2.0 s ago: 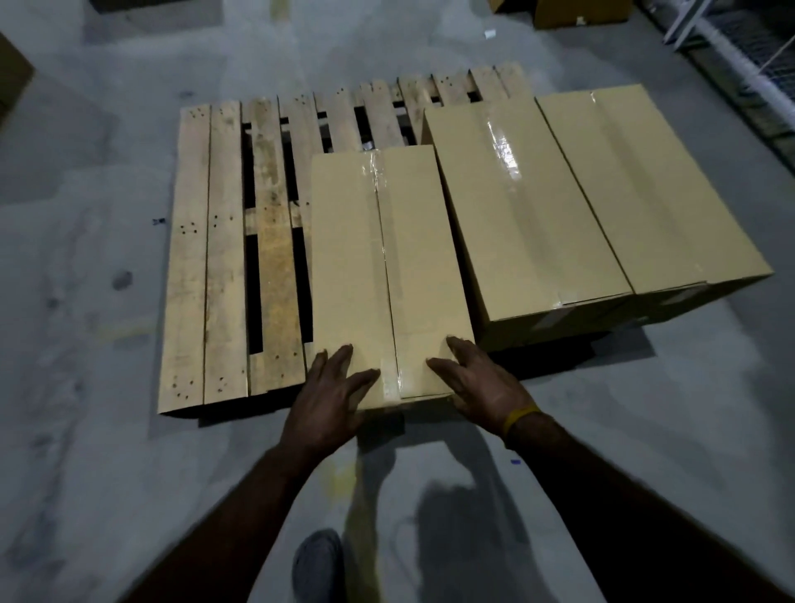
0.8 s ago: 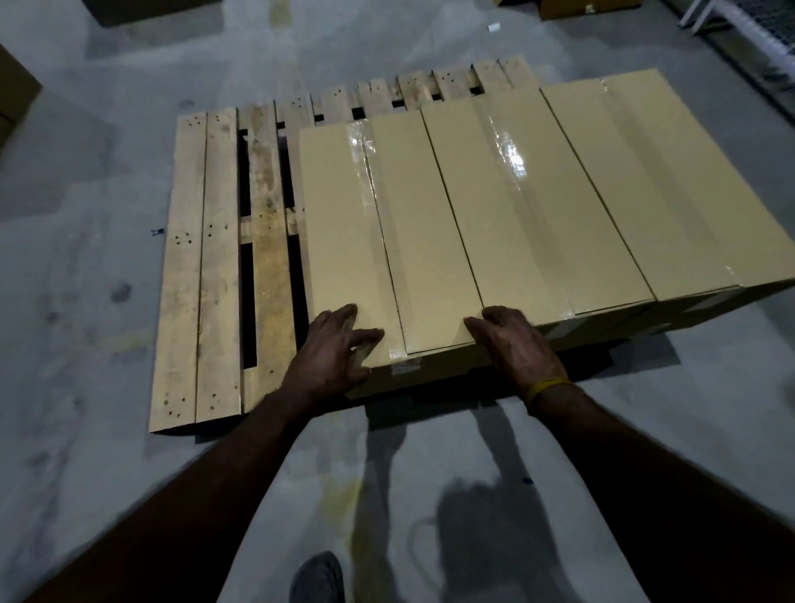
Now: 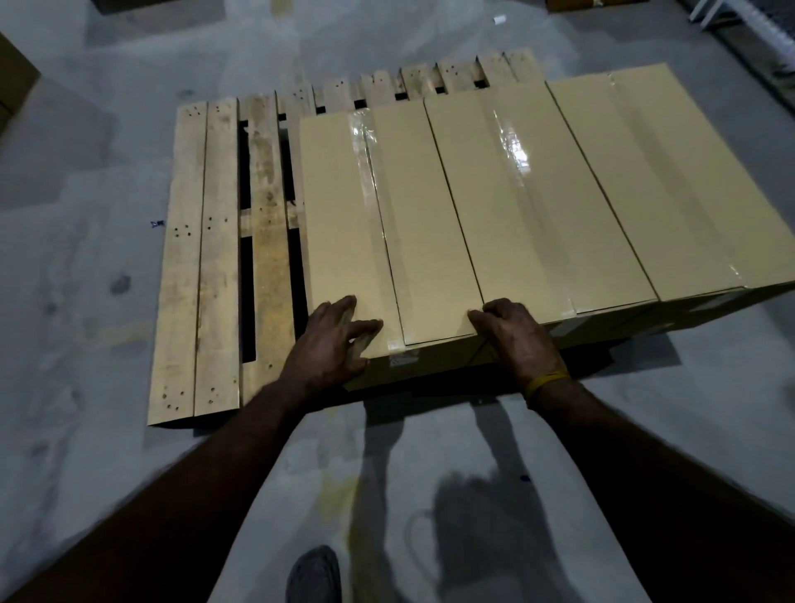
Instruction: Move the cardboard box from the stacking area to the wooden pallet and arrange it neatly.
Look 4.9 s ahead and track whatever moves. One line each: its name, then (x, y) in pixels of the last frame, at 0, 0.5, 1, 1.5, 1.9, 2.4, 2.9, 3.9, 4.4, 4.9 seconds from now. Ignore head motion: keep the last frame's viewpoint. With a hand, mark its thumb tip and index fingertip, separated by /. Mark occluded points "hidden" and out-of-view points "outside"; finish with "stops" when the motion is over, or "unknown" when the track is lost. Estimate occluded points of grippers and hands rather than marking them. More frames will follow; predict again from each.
left hand: (366, 361)/(375, 315) (345, 390)/(308, 312) unknown
right hand: (493, 346)/(473, 317) (431, 362)/(424, 286) unknown

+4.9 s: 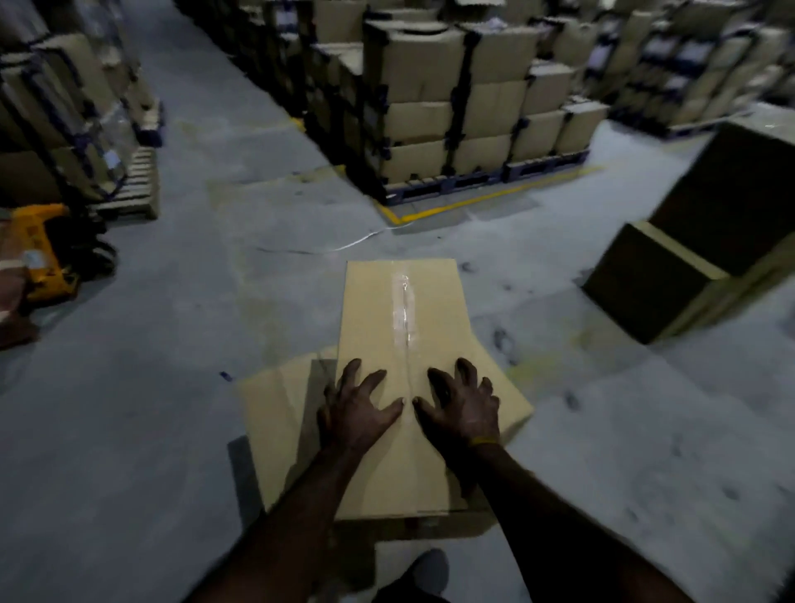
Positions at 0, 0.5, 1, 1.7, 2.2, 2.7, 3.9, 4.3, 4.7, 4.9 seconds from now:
taped brown cardboard box: (404, 385) (639, 485) outside outside outside outside outside outside outside outside
left hand: (403, 399)/(383, 368) (688, 536)/(659, 472) outside outside outside outside outside outside outside outside
right hand: (418, 401)/(434, 371) (706, 546)/(743, 518) outside outside outside outside outside outside outside outside

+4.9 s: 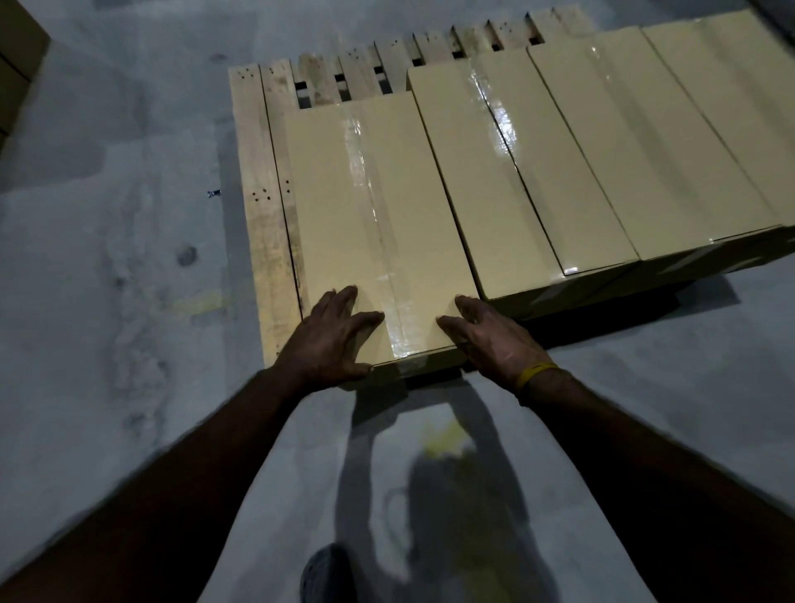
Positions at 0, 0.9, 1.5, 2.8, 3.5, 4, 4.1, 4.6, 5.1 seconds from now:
taped brown cardboard box: (379, 226) (375, 203) (374, 202) (379, 216) stops
left hand: (372, 367)/(378, 306) (367, 337)/(375, 279) (366, 336)/(375, 277) outside unknown
right hand: (447, 343)/(437, 316) (488, 317)/(449, 279) (488, 311)/(450, 278) outside/(216, 406) unknown

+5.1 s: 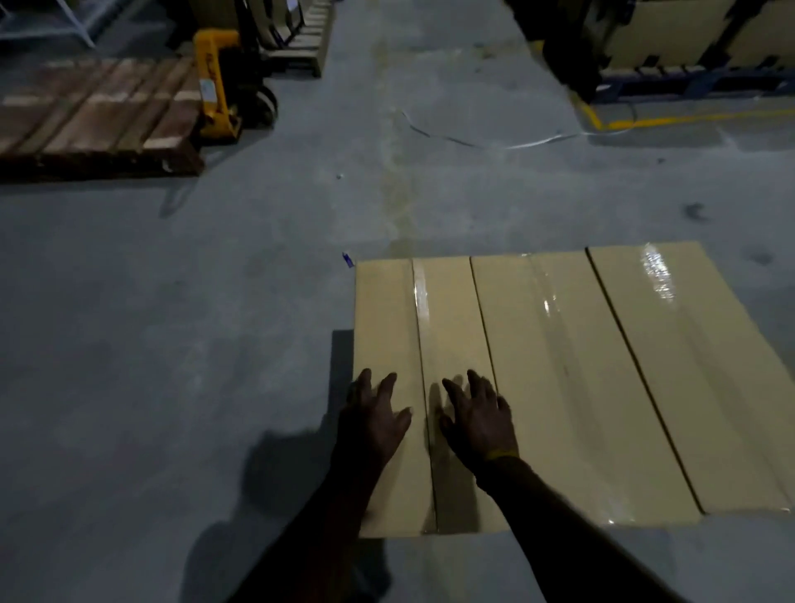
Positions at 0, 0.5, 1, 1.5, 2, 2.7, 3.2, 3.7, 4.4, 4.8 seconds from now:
taped brown cardboard box: (425, 392) (407, 390) (394, 406) (530, 531) hidden hidden hidden outside outside outside
left hand: (409, 406)/(389, 368) (394, 420)/(372, 374) (383, 418)/(358, 376) outside/(498, 523) unknown
right hand: (442, 410)/(449, 373) (414, 418)/(428, 371) (395, 423)/(419, 378) outside/(738, 569) unknown

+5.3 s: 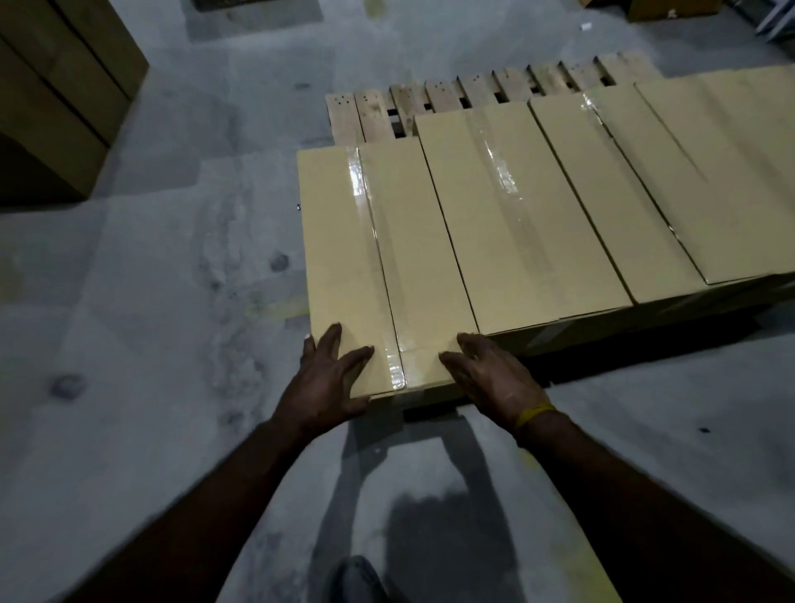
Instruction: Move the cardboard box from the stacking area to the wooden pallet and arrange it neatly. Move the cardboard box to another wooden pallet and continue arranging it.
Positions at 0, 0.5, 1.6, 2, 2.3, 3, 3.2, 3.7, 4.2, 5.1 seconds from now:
taped brown cardboard box: (385, 265) (382, 251) (380, 234) (381, 230) (378, 235) (378, 235) (378, 235) (378, 235) (378, 235) hidden
left hand: (369, 397)/(367, 341) (365, 382)/(378, 344) (360, 361)/(374, 325) (362, 369)/(370, 326) (347, 442)/(333, 365) unknown
right hand: (463, 379)/(446, 352) (476, 379)/(456, 345) (488, 348)/(458, 322) (469, 357)/(459, 322) (431, 419)/(441, 344) unknown

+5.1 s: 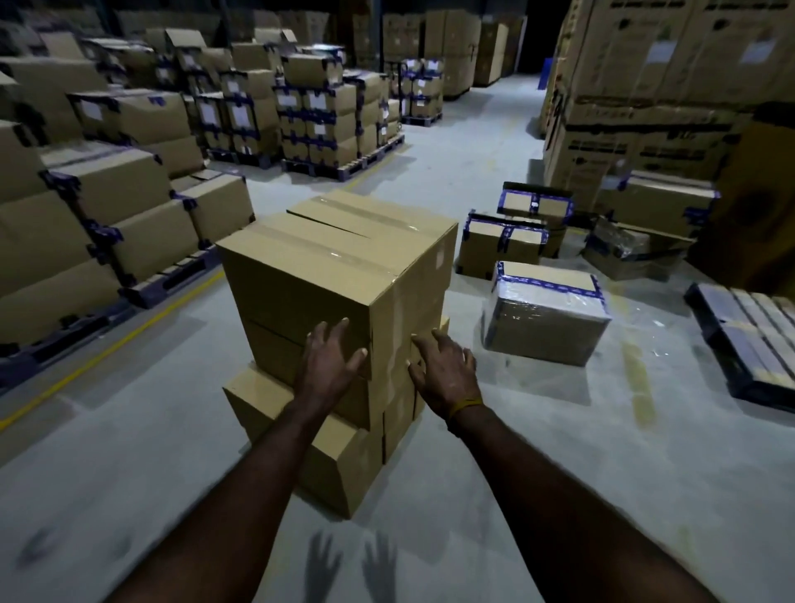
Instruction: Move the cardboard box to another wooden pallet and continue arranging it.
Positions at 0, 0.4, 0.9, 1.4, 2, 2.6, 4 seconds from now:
taped brown cardboard box: (320, 274) (320, 274) (311, 289) (309, 303) (310, 298) (309, 292) (706, 489)
left hand: (363, 350)/(343, 318) (351, 281)/(328, 263) (338, 263)/(310, 262) (317, 266)/(298, 263) (322, 268)/(301, 264) (353, 252)/(327, 250) (776, 398)/outside
right hand: (409, 360)/(417, 333) (381, 282)/(382, 264) (364, 249)/(360, 234) (341, 256)/(340, 242) (346, 259)/(337, 248) (367, 246)/(352, 235) (746, 384)/(719, 397)

